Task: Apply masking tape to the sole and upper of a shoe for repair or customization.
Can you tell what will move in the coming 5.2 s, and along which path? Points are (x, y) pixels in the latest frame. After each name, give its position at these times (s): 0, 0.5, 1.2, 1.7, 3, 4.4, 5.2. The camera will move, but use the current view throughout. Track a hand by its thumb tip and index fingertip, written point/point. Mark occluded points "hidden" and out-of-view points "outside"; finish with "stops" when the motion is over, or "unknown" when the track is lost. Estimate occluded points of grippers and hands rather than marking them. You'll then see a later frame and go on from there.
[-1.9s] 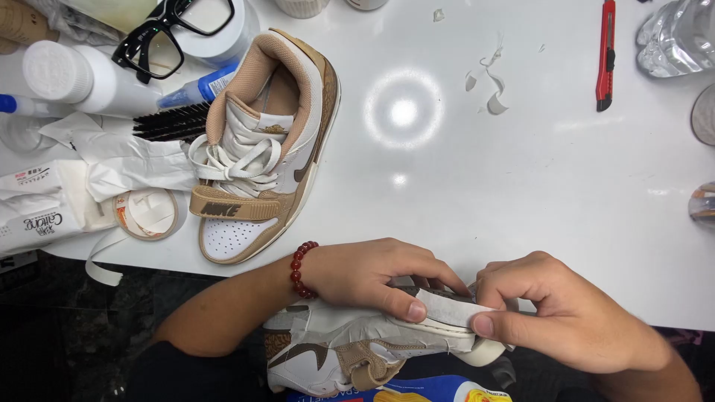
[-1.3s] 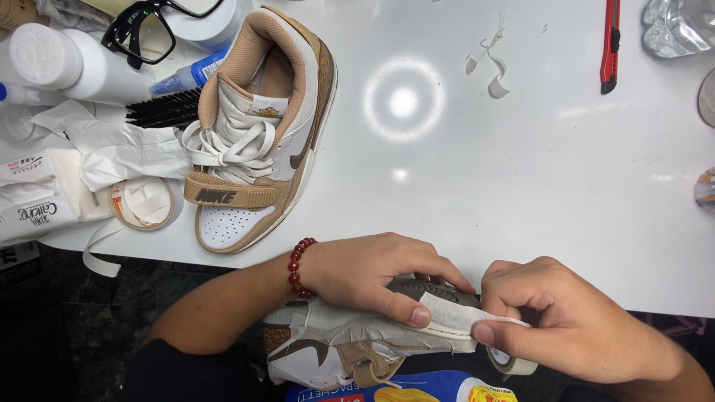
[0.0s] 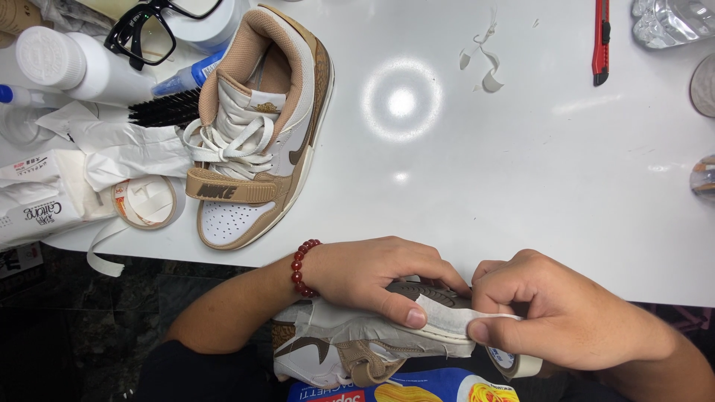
white and tan sneaker covered in masking tape: (369, 335) (371, 334) (374, 329) (376, 331) (380, 342) (370, 350) (372, 351)
large roll of cream masking tape: (514, 357) (503, 353) (504, 346) (491, 333) hidden (495, 309) (491, 305)
left hand: (420, 321)/(459, 298) (421, 300)/(461, 294) (432, 288)/(423, 287) (430, 297)/(418, 293) (426, 320)/(412, 316) (405, 329)/(395, 327) (404, 330)/(399, 323)
right hand: (471, 333)/(502, 350) (476, 335)/(504, 353) (480, 315)/(516, 337) (483, 332)/(522, 351) (484, 357)/(530, 381) (473, 370)/(515, 390) (475, 368)/(518, 385)

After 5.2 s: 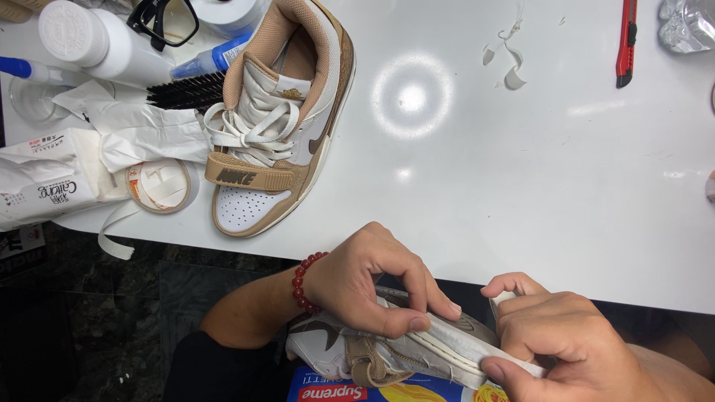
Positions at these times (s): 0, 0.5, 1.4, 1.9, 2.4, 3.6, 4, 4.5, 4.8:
left hand: (419, 326)/(413, 319) (423, 324)/(413, 317) (429, 322)/(420, 314) (433, 325)/(421, 318) (435, 321)/(426, 315) (432, 324)/(412, 320) (428, 326)/(432, 297) (427, 310)/(455, 286) (428, 307)/(451, 290)
right hand: (488, 367)/(532, 385) (489, 364)/(536, 376) (490, 361)/(499, 352) (489, 361)/(506, 359) (497, 362)/(513, 353) (485, 359)/(519, 366) (479, 367)/(511, 362) (491, 360)/(499, 347) (493, 360)/(508, 352)

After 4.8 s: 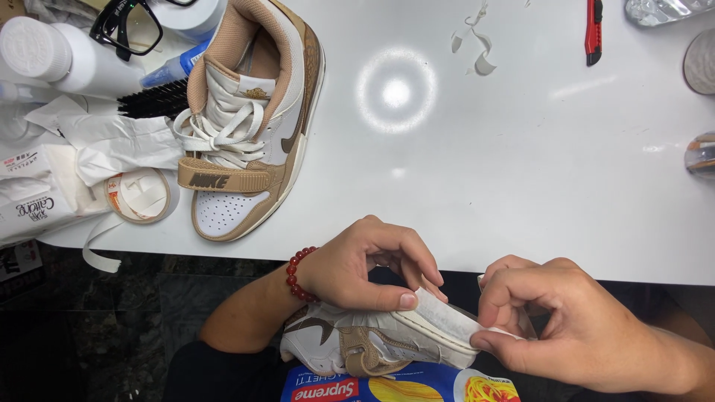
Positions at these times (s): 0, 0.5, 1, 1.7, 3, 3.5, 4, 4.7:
white and tan sneaker covered in masking tape: (378, 333) (384, 332) (393, 331) (394, 333) (364, 313) (368, 295) (383, 311) (386, 301)
large roll of cream masking tape: hidden (505, 301) (490, 294) (487, 310) (484, 312) (494, 300) (489, 302) (526, 313)
left hand: (409, 299)/(432, 281) (408, 292)/(421, 278) (406, 288)/(408, 283) (402, 293)/(403, 283) (333, 227)/(404, 226) (311, 198)/(382, 188) (395, 294)/(385, 213) (397, 322)/(382, 249)
right hand: (481, 349)/(496, 340) (481, 340)/(486, 332) (485, 340)/(488, 326) (478, 324)/(488, 305) (422, 261)/(419, 253) (419, 237)/(404, 215) (431, 242)/(411, 219) (429, 254)/(438, 247)

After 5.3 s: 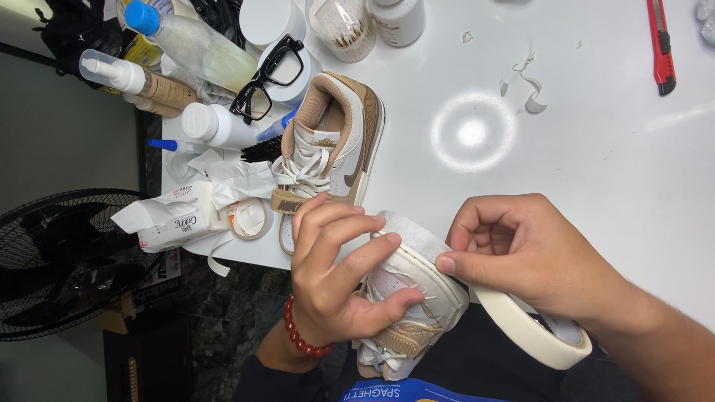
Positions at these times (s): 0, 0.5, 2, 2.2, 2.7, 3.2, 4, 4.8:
white and tan sneaker covered in masking tape: (409, 296) (406, 297) (404, 305) (402, 305) (402, 304) (403, 303) (397, 303) (393, 303)
large roll of cream masking tape: (534, 324) (538, 339) (519, 305) (515, 307) (498, 320) (496, 305) (485, 314) (487, 312)
left hand: (424, 300)/(393, 241) (432, 311)/(390, 233) (415, 256)/(380, 213) (413, 252)/(384, 202) (408, 248)/(383, 194) (400, 244)/(377, 192) (386, 245)/(369, 169) (395, 255)/(374, 181)
right hand: (444, 261)/(457, 263) (439, 266)/(451, 258) (431, 255)/(442, 259) (431, 255)/(440, 256) (436, 267)/(443, 265) (446, 263)/(457, 268) (416, 274)/(437, 280) (418, 272)/(446, 282)

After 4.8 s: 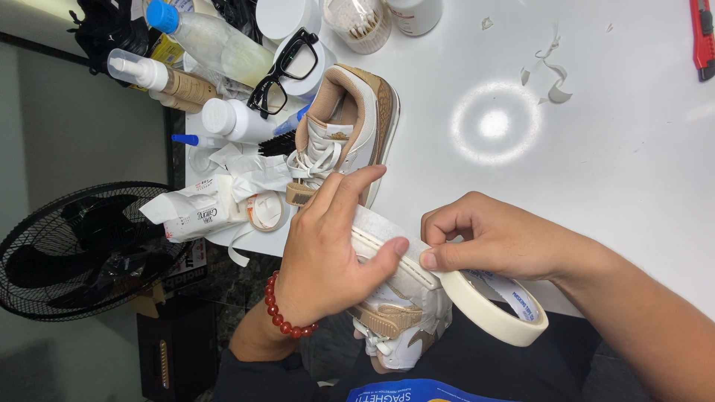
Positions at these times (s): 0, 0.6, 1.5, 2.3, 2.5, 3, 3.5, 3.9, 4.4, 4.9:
white and tan sneaker covered in masking tape: (397, 290) (400, 286) (399, 285) (397, 283) (398, 283) (398, 284) (393, 282) (382, 276) (378, 272) (374, 271)
large roll of cream masking tape: (496, 304) (491, 292) (473, 301) (472, 300) (477, 311) (478, 311) (477, 314) (465, 313) (461, 317) (457, 326)
left hand: (401, 244)/(380, 168) (398, 247)/(376, 169) (406, 257)/(382, 159) (400, 254)/(373, 153) (403, 255)/(375, 155) (400, 256)/(372, 157) (393, 250)/(354, 156) (381, 244)/(317, 164) (391, 251)/(317, 175) (386, 249)/(316, 176)
right hand: (426, 262)/(454, 272) (436, 258)/(444, 266) (428, 266)/(439, 271) (432, 272)/(438, 273) (432, 273)/(442, 274) (435, 276)/(436, 278) (422, 271)/(428, 280) (415, 267)/(420, 273) (415, 271)/(423, 277) (422, 280)/(427, 285)

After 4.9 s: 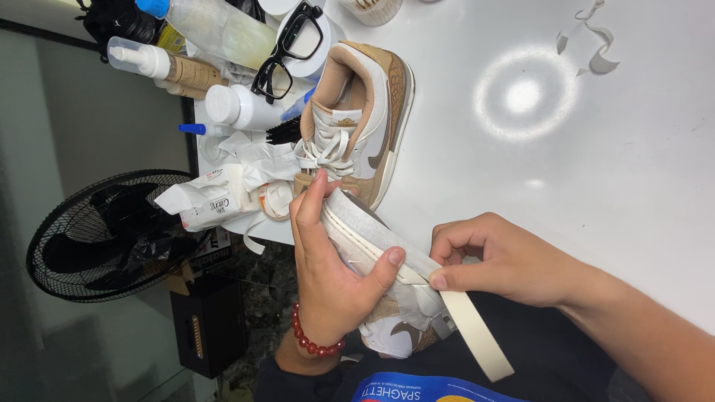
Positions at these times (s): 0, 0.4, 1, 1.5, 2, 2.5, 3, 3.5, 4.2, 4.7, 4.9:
large roll of cream masking tape: (476, 333) (473, 332) (479, 320) (488, 342) (484, 335) (483, 320) (481, 340) (470, 336) (474, 331) (475, 327) (478, 319)
right hand: (437, 282)/(443, 286) (432, 281)/(441, 289) (435, 288)/(441, 286) (443, 288)/(453, 299) (437, 290)/(464, 292) (435, 277)/(432, 277) (431, 287)/(432, 289) (431, 294)/(437, 295) (423, 280)/(433, 299) (425, 286)/(433, 295) (418, 278)/(426, 291)

